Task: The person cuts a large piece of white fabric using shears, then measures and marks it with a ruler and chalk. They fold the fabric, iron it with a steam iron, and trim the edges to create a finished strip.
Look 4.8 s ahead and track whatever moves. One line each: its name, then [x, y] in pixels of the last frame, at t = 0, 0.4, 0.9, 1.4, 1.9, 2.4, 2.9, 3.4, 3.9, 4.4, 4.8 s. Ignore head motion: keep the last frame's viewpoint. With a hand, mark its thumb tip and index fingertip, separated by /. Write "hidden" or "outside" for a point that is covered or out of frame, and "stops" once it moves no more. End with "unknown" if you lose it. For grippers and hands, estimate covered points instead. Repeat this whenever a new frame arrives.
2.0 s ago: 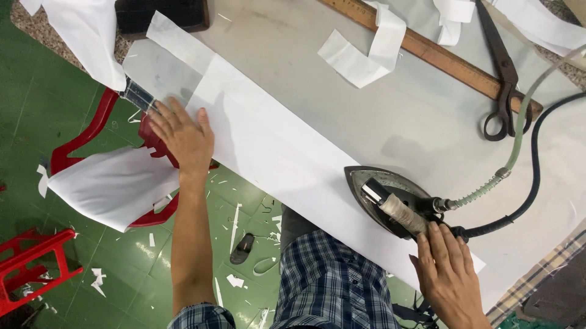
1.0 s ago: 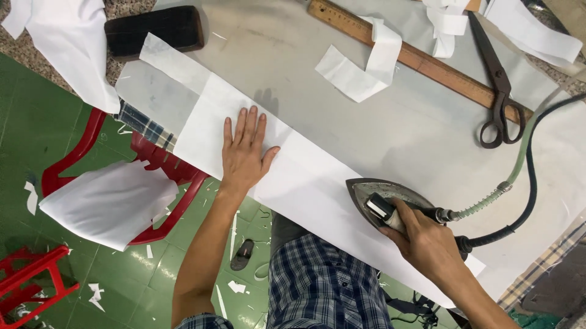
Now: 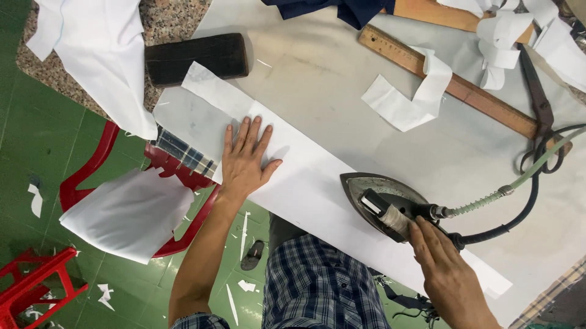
steam iron: [390, 207] [375, 197] [296, 144] [264, 121] [339, 180] [492, 285] [476, 280] [305, 174] [253, 133] stops
dark rectangular pressing block: [197, 59] [197, 59] [197, 59] [197, 59] [197, 59] [197, 59] [197, 59] [197, 59] [197, 59] [205, 57] [136, 84]
white fabric shirt panel: [330, 196] [324, 192] [322, 201] [325, 204] [350, 214] [360, 216] [358, 211] [372, 228] stops
left hand: [281, 158]/[270, 125] [270, 146]/[259, 112] [250, 134]/[239, 102] [229, 130]/[205, 96] [306, 183]/[289, 146] [325, 187]/[315, 155] [324, 186]/[312, 155] [231, 133]/[219, 97] [188, 80]/[179, 40] [178, 83]/[178, 37] [127, 112]/[157, 82]
right hand: [432, 259]/[410, 225] [360, 213]/[375, 186] [274, 151]/[294, 133] [238, 125]/[262, 108] [309, 177]/[334, 173] [468, 284]/[486, 270] [453, 279]/[468, 259] [285, 163]/[306, 143] [254, 104]/[270, 126] [255, 99]/[272, 120] [253, 99]/[273, 121]

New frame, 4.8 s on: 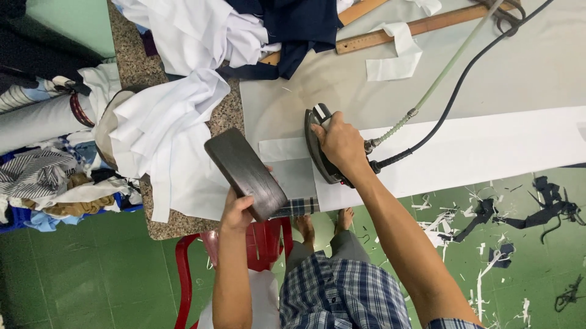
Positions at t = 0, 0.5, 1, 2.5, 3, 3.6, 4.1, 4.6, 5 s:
steam iron: [330, 146] [331, 152] [340, 151] outside outside outside stops
large tailor's shears: [506, 15] [506, 15] [506, 15] [506, 15] [506, 15] [506, 15] [507, 12] [382, 176] [349, 214]
dark rectangular pressing block: [245, 174] [278, 155] [277, 158] [509, 129] [571, 64] stops
white fabric shirt panel: [453, 154] [453, 154] [453, 154] [453, 154] [453, 154] [469, 152] [470, 155] [478, 153] [464, 152]
left hand: [255, 191]/[253, 165] [290, 163]/[272, 148] [296, 167]/[276, 148] [547, 138]/[564, 115] [583, 100]/outside [513, 164]/[489, 152] [442, 198]/[418, 194] [316, 168]/[300, 150] [310, 170]/[296, 152]
right hand: [315, 126]/[333, 131] [320, 135]/[335, 140] [322, 136]/[336, 136] outside outside [562, 47]/[563, 29] [514, 34]/[514, 12] [396, 201]/[389, 193] [363, 234]/[351, 244]

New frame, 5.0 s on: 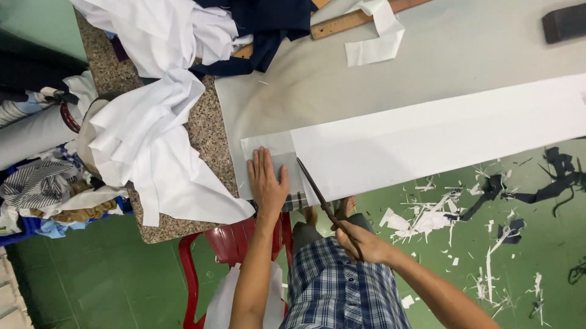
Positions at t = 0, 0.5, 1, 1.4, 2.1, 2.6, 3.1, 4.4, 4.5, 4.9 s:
large tailor's shears: [326, 207] [301, 195] [297, 183] [354, 185] [434, 128] [421, 120] [495, 139] outside outside outside
white fabric shirt panel: [440, 135] [417, 139] [415, 137] [441, 139] [467, 125] [467, 125] [467, 125] [490, 125] stops
short white offcut strip: hidden hidden [262, 146] [268, 143] [272, 142] [288, 133] [385, 41] hidden hidden hidden
left hand: [283, 165]/[267, 148] [279, 165]/[262, 150] [278, 164]/[262, 150] [284, 150]/[273, 143] [295, 152]/[288, 147] [291, 144]/[292, 146] [379, 14]/[377, 17] [445, 123]/[411, 116] stops
right hand: [338, 228]/[330, 238] [314, 217]/[301, 230] [299, 206]/[299, 220] [350, 220]/[350, 212] [441, 161]/[433, 156] [431, 150]/[423, 147] [482, 167]/[473, 168] outside outside outside

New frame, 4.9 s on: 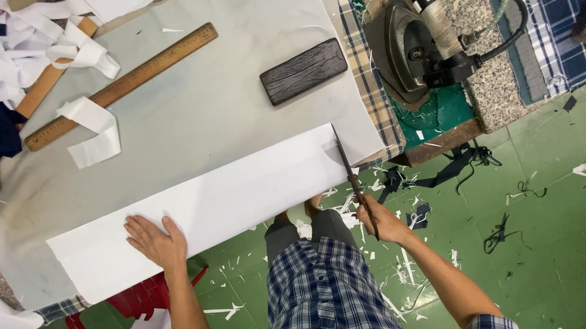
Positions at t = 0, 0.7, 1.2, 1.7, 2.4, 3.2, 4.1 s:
large tailor's shears: [353, 179] [358, 161] [268, 144] [311, 187] [233, 152] [315, 117] [327, 174]
white fabric shirt panel: [211, 208] [202, 213] [194, 224] [205, 246] [61, 199] [88, 209] [176, 188]
left hand: [162, 218]/[132, 217] [165, 204]/[145, 196] [185, 212]/[179, 213] [91, 301]/[99, 282] outside [203, 190]/[171, 190] [261, 189]/[237, 197]
right hand: [357, 209]/[354, 208] [350, 184]/[366, 170] [288, 146]/[280, 139] [350, 197]/[329, 181] [272, 151]/[248, 136] [334, 151]/[330, 142] [350, 188]/[355, 187]

